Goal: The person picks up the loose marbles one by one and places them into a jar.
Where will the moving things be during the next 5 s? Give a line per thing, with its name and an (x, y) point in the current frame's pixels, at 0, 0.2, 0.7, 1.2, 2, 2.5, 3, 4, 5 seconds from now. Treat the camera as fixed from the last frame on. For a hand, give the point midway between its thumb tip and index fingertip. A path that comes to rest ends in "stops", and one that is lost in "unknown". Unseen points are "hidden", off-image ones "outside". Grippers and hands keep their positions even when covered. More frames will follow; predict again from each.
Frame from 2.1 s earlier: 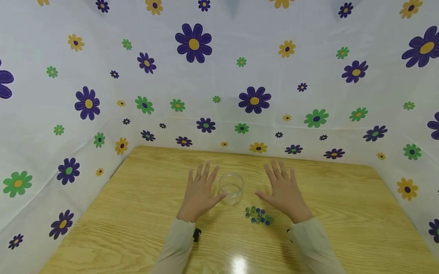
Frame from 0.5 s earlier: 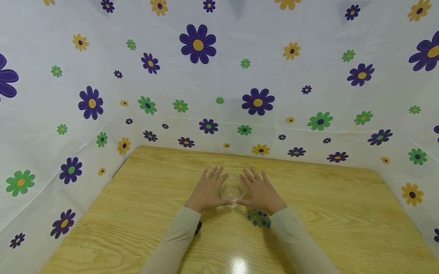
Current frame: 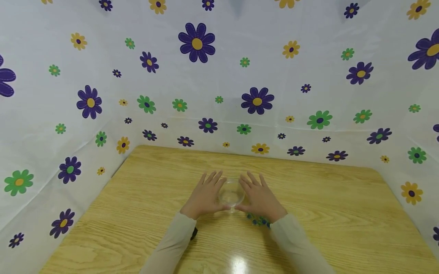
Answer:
clear round jar: (232, 195) (230, 198) (227, 207) stops
left hand: (222, 189) (220, 192) (217, 199) (219, 199) (217, 200) (215, 200) unknown
right hand: (229, 189) (227, 192) (225, 199) (225, 202) (254, 187) (267, 191) (269, 194) (268, 207) (266, 214)

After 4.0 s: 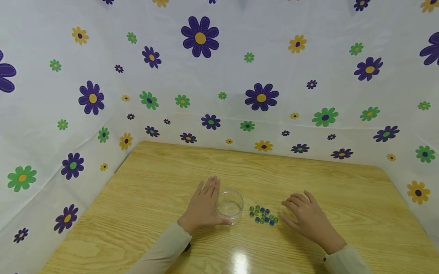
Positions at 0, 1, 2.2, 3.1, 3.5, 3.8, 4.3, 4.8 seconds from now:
right hand: (271, 206) (269, 212) (267, 216) (268, 217) stops

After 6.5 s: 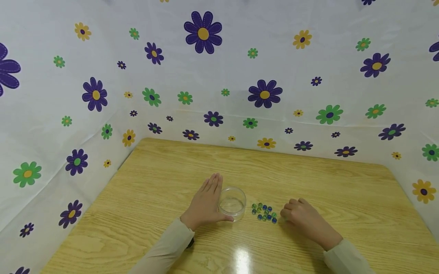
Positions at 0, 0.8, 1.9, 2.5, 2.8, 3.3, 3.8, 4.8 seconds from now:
green glass marble: (283, 218) (273, 203) (242, 198) (239, 201) stops
right hand: (274, 215) (262, 198) (233, 194) (231, 197) (231, 195) (243, 197) (258, 200) (266, 213)

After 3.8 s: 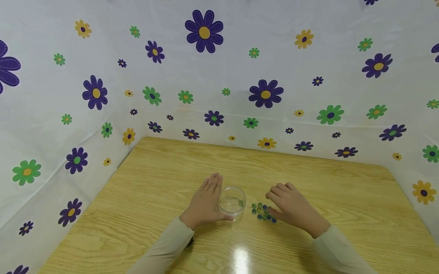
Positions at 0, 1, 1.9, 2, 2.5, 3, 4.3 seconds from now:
blue glass marble: (274, 220) (274, 220) (274, 220) (275, 220) (279, 222) (281, 223) (282, 225)
right hand: (258, 200) (266, 213) (265, 216) (265, 216) (267, 216) (269, 218) (269, 220)

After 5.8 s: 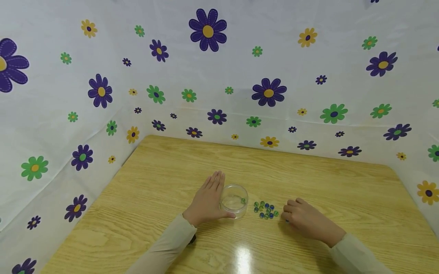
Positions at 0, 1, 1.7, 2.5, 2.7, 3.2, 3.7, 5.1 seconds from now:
blue glass marble: (287, 221) (275, 203) (255, 197) (244, 200) (242, 202) hidden hidden hidden
right hand: (275, 215) (265, 197) (245, 193) (236, 194) (237, 194) (243, 195) (250, 194) (268, 205)

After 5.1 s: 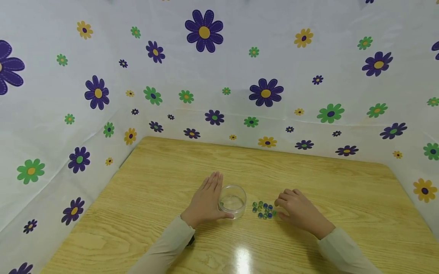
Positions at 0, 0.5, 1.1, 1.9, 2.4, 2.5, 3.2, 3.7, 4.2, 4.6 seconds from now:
green glass marble: (274, 212) (274, 212) (274, 213) (274, 213) (274, 214) (275, 214) (280, 211) (281, 200) (274, 187) (262, 182)
right hand: (266, 205) (264, 209) (264, 210) (264, 211) (264, 211) (265, 211) (269, 207) (269, 197) (263, 187) (252, 181)

